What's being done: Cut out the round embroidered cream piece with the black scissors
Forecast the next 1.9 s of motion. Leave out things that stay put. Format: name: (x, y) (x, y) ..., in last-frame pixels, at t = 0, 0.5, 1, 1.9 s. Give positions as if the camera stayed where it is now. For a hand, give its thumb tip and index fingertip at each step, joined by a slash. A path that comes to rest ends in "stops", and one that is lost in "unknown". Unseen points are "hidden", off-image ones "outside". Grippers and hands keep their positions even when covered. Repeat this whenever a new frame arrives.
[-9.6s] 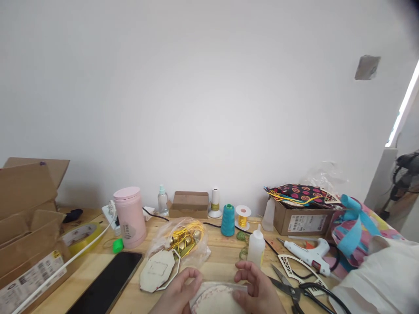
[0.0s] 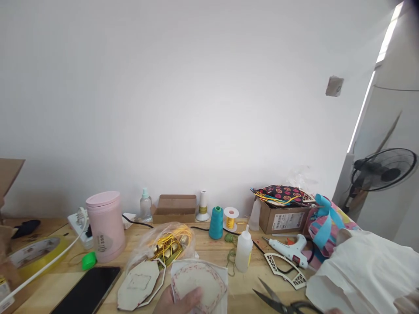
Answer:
round embroidered cream fabric piece: hidden hidden (200, 268) (185, 256)
black scissors: (287, 307) (271, 295) (243, 273) (226, 285)

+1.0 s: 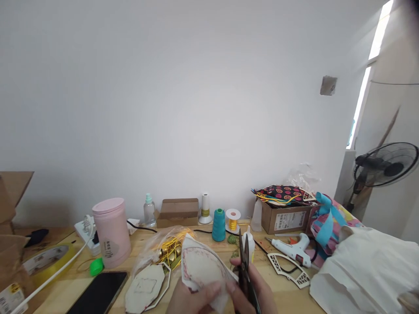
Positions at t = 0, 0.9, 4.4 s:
round embroidered cream fabric piece: (204, 270) (189, 258) (201, 264)
black scissors: (246, 274) (230, 286) (235, 289)
left hand: (217, 271)/(214, 256) (204, 257)/(200, 250) (217, 268)/(212, 278)
right hand: (233, 275)/(232, 262) (216, 297)/(215, 276) (226, 296)/(229, 311)

